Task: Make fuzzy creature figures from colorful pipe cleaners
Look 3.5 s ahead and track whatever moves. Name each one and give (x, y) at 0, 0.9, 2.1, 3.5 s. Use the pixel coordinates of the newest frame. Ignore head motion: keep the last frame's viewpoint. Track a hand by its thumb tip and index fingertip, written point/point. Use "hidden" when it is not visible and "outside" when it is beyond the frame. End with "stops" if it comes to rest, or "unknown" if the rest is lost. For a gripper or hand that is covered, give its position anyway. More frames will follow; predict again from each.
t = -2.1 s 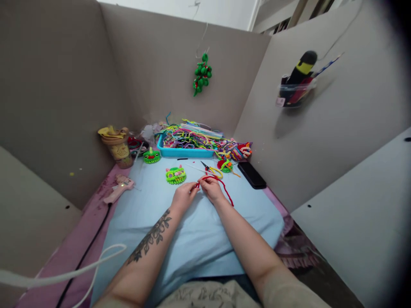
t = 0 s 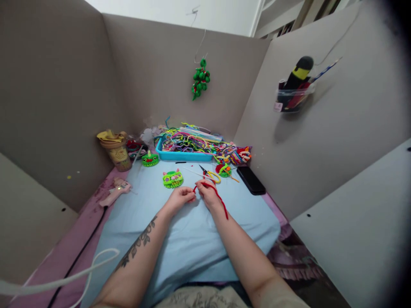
red pipe cleaner: (213, 188) (195, 208) (181, 190) (191, 196)
left hand: (197, 194)/(196, 195) (186, 183)/(185, 184) (196, 176)/(196, 176) (198, 174)/(198, 181)

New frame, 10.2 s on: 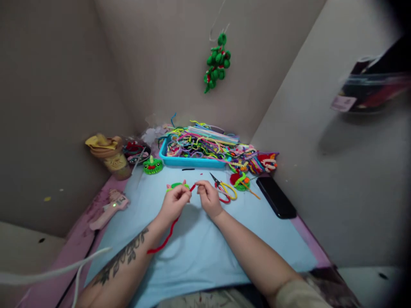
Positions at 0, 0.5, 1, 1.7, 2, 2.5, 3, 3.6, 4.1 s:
red pipe cleaner: (173, 226) (172, 223) (172, 222) (178, 226) (179, 224) (174, 223) (174, 224) (193, 201) (192, 200)
left hand: (190, 193)/(189, 198) (189, 192)/(188, 198) (187, 190)/(187, 196) (188, 191)/(189, 196) (190, 190)/(191, 195) (188, 189)/(190, 193) (190, 191)/(191, 196) (188, 203)/(191, 207) (188, 200)/(190, 206)
right hand: (200, 187)/(195, 185) (204, 183)/(199, 181) (201, 184)/(196, 183) (203, 184)/(198, 182) (200, 186)/(196, 181) (197, 188)/(195, 189) (195, 189)/(192, 190) (196, 197)/(192, 199) (195, 197)/(194, 200)

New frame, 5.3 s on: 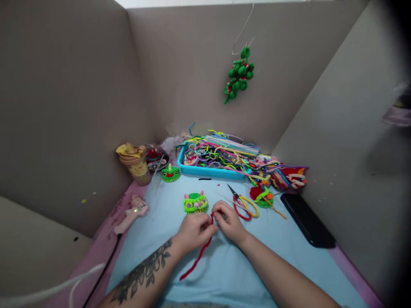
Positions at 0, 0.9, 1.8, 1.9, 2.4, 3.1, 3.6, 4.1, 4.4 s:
red pipe cleaner: (204, 247) (209, 207) (209, 208) (211, 209) (209, 232) (208, 240) (206, 242) (205, 238) (206, 237)
left hand: (215, 227)/(209, 231) (210, 210)/(212, 211) (209, 208)/(207, 213) (210, 210)/(208, 214) (217, 216)/(214, 217) (214, 220)/(212, 220) (210, 217)/(207, 222) (209, 218)/(209, 221) (210, 219)/(209, 219)
right hand: (216, 213)/(215, 217) (216, 207)/(214, 210) (215, 209)/(211, 205) (215, 210)/(210, 208) (221, 210)/(218, 213) (218, 212)/(214, 214) (214, 218)/(208, 218) (214, 215)/(212, 216) (214, 215)/(214, 217)

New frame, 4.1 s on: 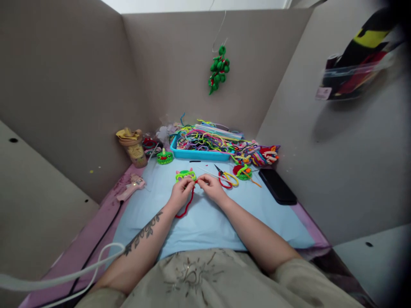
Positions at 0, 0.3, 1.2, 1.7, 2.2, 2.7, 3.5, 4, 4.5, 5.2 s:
red pipe cleaner: (191, 198) (192, 198) (188, 204) (190, 201) (190, 199) (187, 200) (191, 197) (191, 204) (194, 202) (206, 200)

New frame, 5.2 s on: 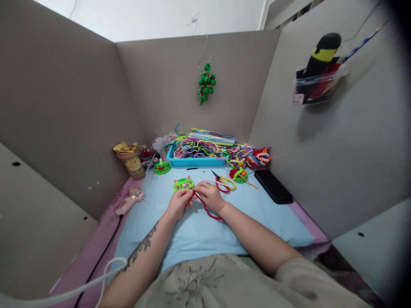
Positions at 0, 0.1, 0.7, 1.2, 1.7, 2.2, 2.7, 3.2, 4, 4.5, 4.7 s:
red pipe cleaner: (205, 206) (204, 205) (195, 191) (201, 201) (194, 193) (198, 193) (193, 194) (194, 194) (194, 194) (194, 191) (193, 189)

